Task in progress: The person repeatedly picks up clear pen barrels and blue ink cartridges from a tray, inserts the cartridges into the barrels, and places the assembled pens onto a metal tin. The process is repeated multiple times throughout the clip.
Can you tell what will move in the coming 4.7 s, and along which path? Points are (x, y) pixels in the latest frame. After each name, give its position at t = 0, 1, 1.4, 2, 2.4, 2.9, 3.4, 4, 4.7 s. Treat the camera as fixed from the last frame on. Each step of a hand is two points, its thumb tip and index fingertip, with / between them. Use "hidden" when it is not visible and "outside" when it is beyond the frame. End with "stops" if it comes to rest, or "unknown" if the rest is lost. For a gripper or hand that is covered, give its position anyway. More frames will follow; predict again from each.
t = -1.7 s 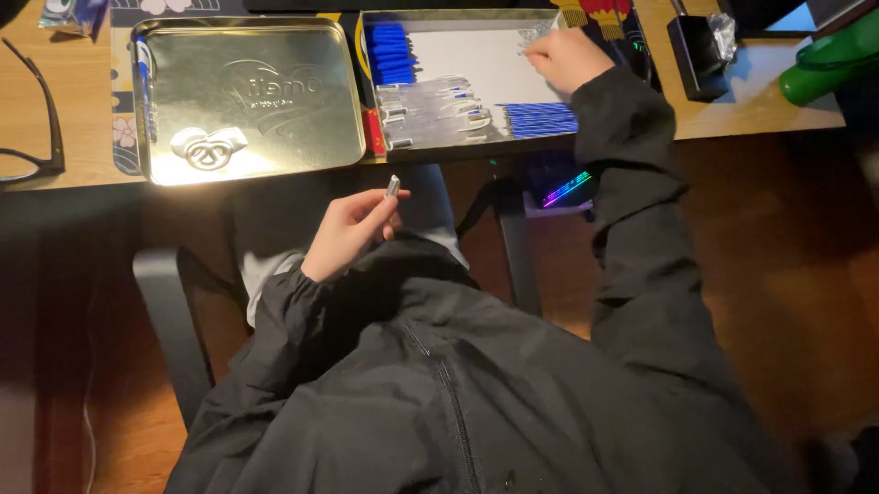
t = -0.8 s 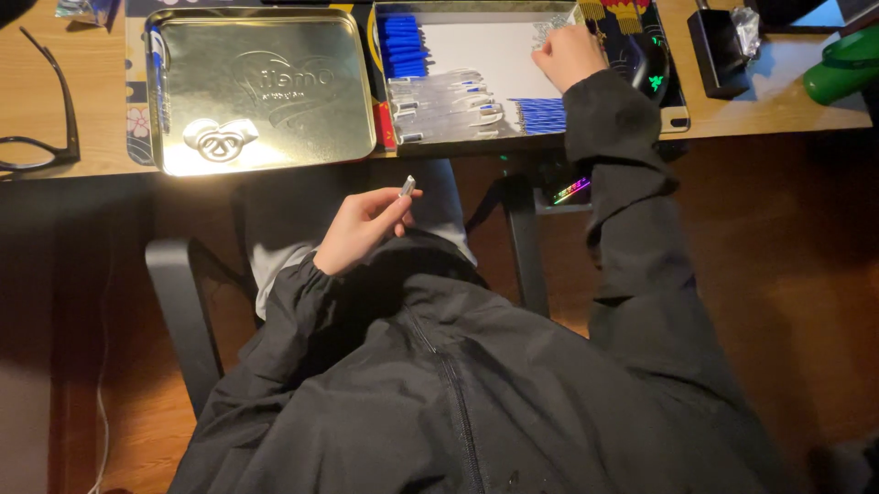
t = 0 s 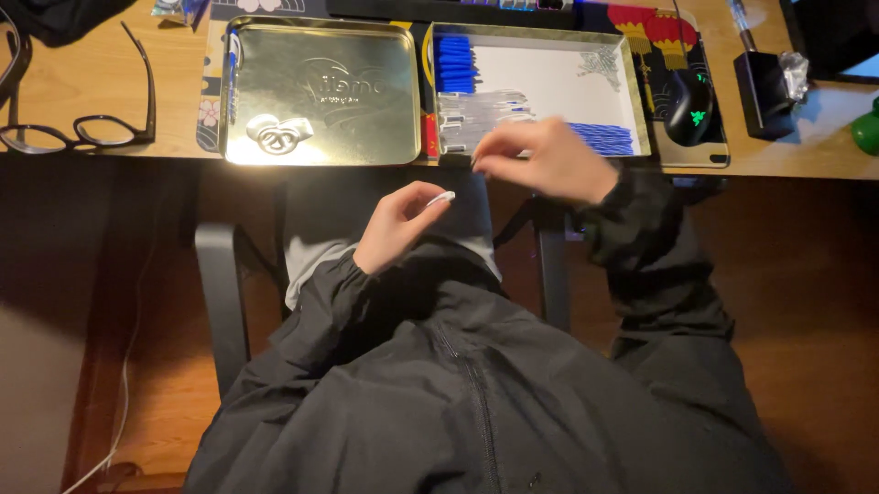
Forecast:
thin blue ink cartridge: hidden hidden hidden hidden hidden (590, 132) (584, 114) (475, 184) (462, 195)
small metal spring: (475, 170) (449, 201) hidden hidden hidden hidden hidden hidden hidden
right hand: (481, 163)/(470, 154) (455, 208)/(453, 200) (545, 120)/(545, 121) (586, 131)/(588, 130) (585, 128)/(588, 126) (583, 131)/(587, 131) (588, 116)/(592, 119) (500, 187)/(490, 182) (477, 196)/(469, 190)

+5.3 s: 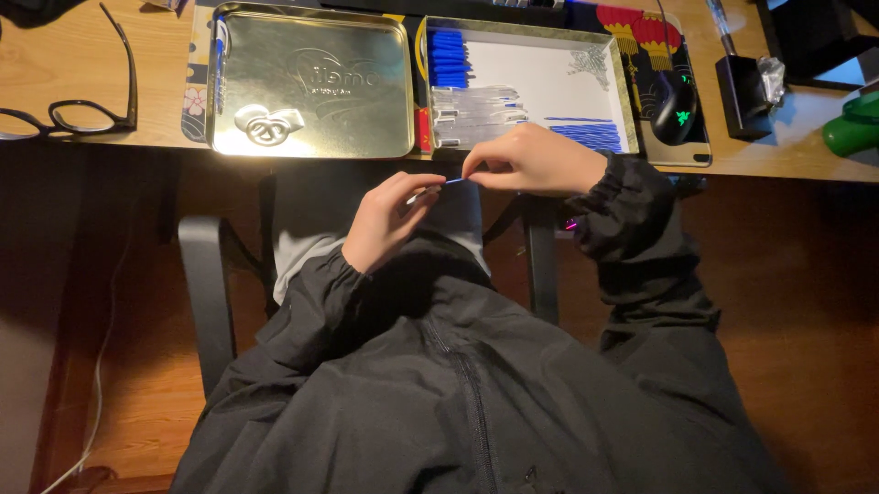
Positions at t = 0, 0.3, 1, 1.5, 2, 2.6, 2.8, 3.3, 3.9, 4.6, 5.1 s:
clear pen barrel with white clip: (419, 195) (426, 197) (414, 181) (411, 181) (393, 175) (390, 180) (392, 180) (396, 181) (394, 182) (414, 195) (436, 197)
blue pen plunger tube: hidden hidden hidden (464, 66) (443, 151) (434, 160) (435, 159) (432, 163) (433, 168) (440, 190) (468, 194)
left hand: (437, 198)/(445, 180) (441, 201)/(452, 183) (425, 187)/(429, 175) (421, 185)/(425, 174) (404, 178)/(405, 165) (404, 180)/(407, 169) (408, 180)/(409, 170) (409, 180)/(411, 168) (407, 176)/(411, 165) (427, 192)/(435, 183) (422, 197)/(423, 192)
right hand: (477, 181)/(465, 176) (472, 188)/(461, 183) (480, 64)/(480, 68) (471, 69)/(473, 68) (462, 150)/(458, 140) (455, 157)/(453, 150) (455, 156)/(454, 148) (452, 160)/(449, 154) (446, 164)/(451, 160) (447, 193)/(444, 195) (475, 198)/(471, 193)

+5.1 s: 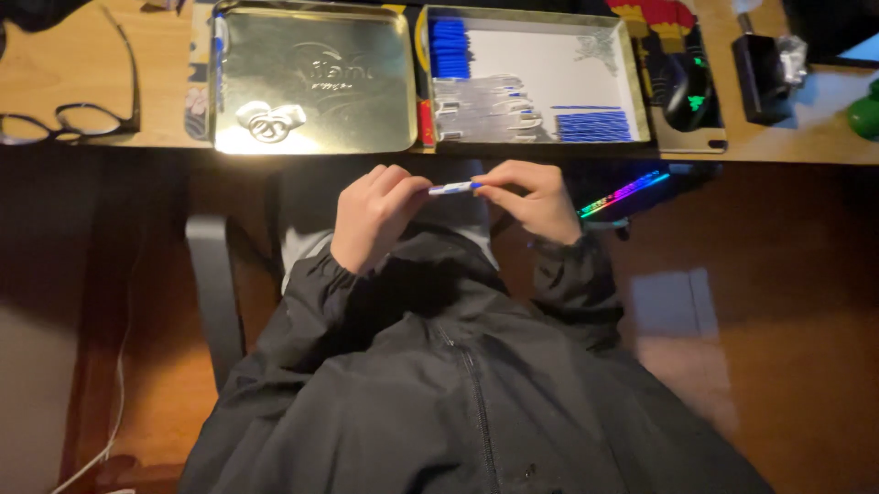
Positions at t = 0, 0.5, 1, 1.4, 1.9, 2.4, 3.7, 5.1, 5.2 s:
clear pen barrel with white clip: (439, 189) (437, 205) (447, 202) (463, 193) (470, 202) (463, 211) (460, 206) (455, 199) (452, 197)
blue pen plunger tube: (472, 185) (467, 204) (477, 199) (487, 196) (493, 206) (487, 212) (481, 206) (477, 196) (476, 190)
left hand: (426, 189)/(426, 184) (444, 199)/(446, 191) (436, 205)/(449, 200) (440, 200)/(450, 192) (453, 209)/(462, 203) (458, 214)/(458, 211) (449, 210)/(453, 206) (448, 213)/(454, 192) (454, 208)/(458, 184)
right hand: (480, 189)/(476, 184) (458, 213)/(454, 154) (469, 202)/(464, 164) (515, 187)/(502, 154) (470, 213)/(466, 162) (461, 225)/(459, 172) (453, 216)/(455, 155) (514, 202)/(497, 153) (518, 177)/(510, 149)

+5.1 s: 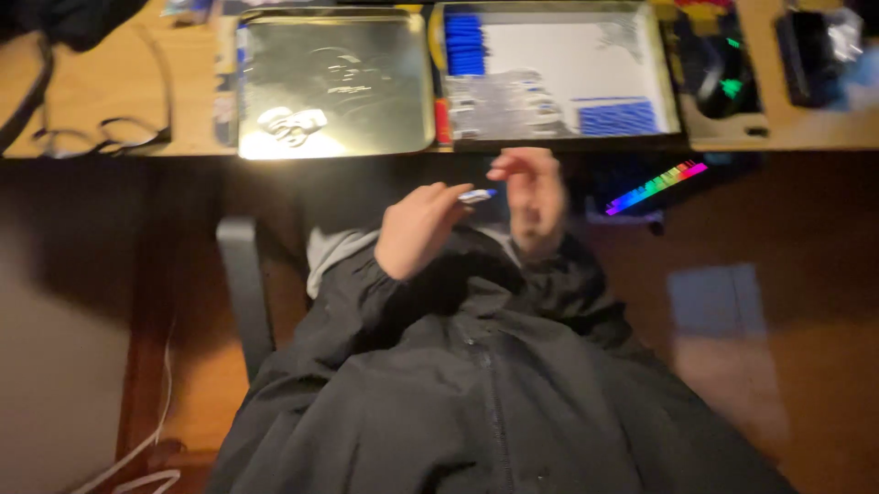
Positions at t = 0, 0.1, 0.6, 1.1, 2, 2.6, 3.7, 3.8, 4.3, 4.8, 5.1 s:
clear pen barrel with white clip: (466, 198) (466, 194) (351, 138) (328, 86) (240, 65) hidden (255, 73) stops
blue pen plunger tube: (489, 193) (491, 186) (343, 172) hidden hidden hidden (254, 98) stops
clear pen barrel with white clip: hidden hidden hidden hidden hidden hidden (516, 85) (516, 85) (518, 86) (467, 182) (461, 176)
left hand: (461, 211)/(467, 190) (467, 206)/(472, 181) (360, 154)/(360, 137) (310, 126)/(321, 93) (289, 95)/(290, 98) (274, 75)/(256, 90) (397, 147)/(398, 133) (399, 150)/(402, 135) (399, 149)/(410, 137) (462, 197)/(475, 187) (460, 188)/(467, 182)
right hand: (525, 200)/(509, 151) (530, 174)/(523, 146) (516, 171)/(513, 150) (506, 170)/(498, 158) (504, 166)/(488, 165) (519, 170)/(501, 163) (549, 76)/(547, 79) (547, 89)/(553, 93) (550, 89)/(552, 87) (515, 120)/(512, 118) (616, 48)/(606, 44)

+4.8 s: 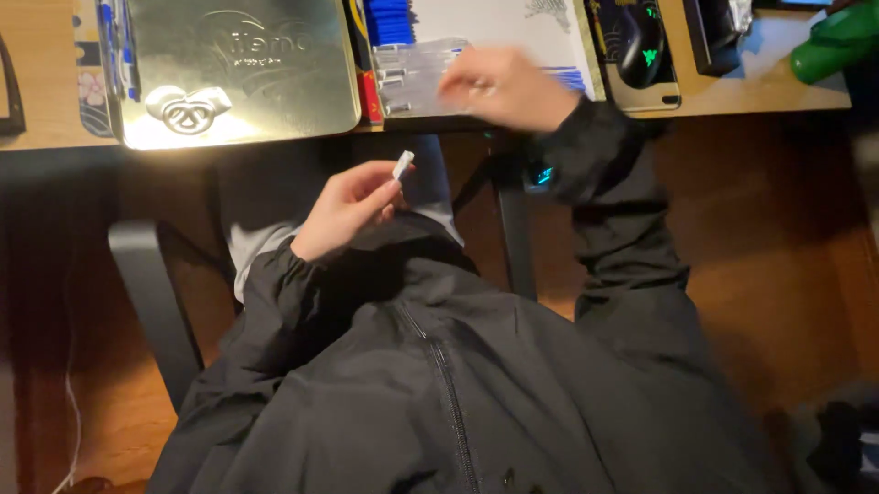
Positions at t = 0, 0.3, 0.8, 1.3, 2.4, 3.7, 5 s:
clear pen barrel with white clip: (401, 169) (393, 163) (384, 164) (388, 172) (377, 180) (380, 173) (371, 168)
thin blue ink cartridge: (535, 70) (535, 70) (535, 70) (535, 70) (535, 70) hidden (508, 32)
small metal spring: hidden hidden hidden (461, 52) (394, 166) hidden hidden
left hand: (397, 186)/(409, 174) (393, 177)/(401, 169) (383, 180)/(391, 168) (388, 181)/(388, 173) (388, 181)/(388, 168) (388, 182)/(388, 168) (381, 174)/(382, 152)
right hand: (445, 98)/(441, 96) (538, 15)/(528, 11) (542, 18)/(545, 36) (467, 48)/(465, 50) (406, 170)/(392, 168) (461, 82)/(459, 90) (508, 33)/(507, 32)

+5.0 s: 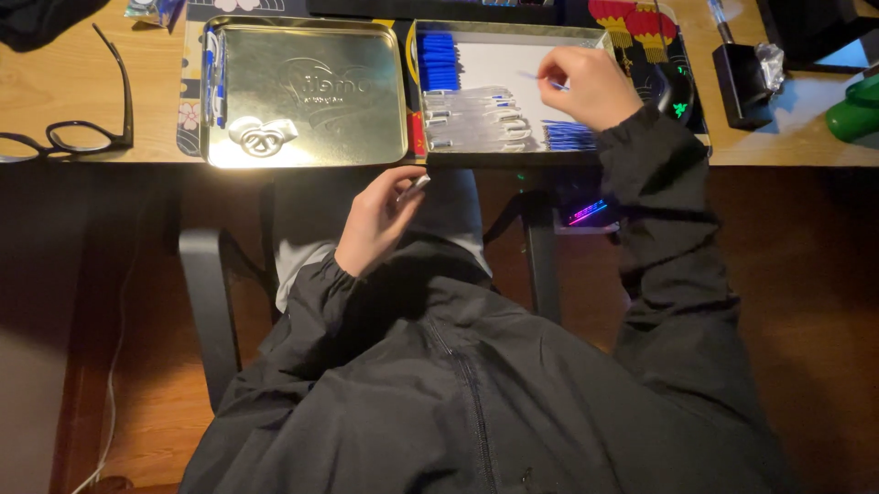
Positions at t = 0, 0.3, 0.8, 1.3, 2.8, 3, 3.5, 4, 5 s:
clear pen barrel with white clip: (412, 189) (411, 190) (418, 200) (422, 201) (403, 193) (399, 192) (401, 207) (403, 210) (417, 208)
thin blue ink cartridge: (544, 80) (464, 165) (449, 187) (451, 193) hidden hidden hidden hidden hidden
blue pen plunger tube: hidden hidden hidden hidden hidden (450, 61) (448, 188) (440, 198) hidden
left hand: (420, 195)/(423, 176) (424, 195)/(431, 169) (431, 205)/(441, 185) (432, 205)/(445, 185) (410, 202)/(413, 180) (415, 196)/(413, 180) (427, 205)/(430, 190) (428, 207)/(429, 195) (436, 214)/(422, 179)
right hand: (544, 80)/(543, 80) (481, 166)/(474, 160) (463, 186)/(455, 182) (460, 193)/(453, 187) (453, 62)/(460, 51) (455, 66)/(458, 53) (466, 181)/(461, 173) (452, 195)/(449, 189) (433, 205)/(419, 202)

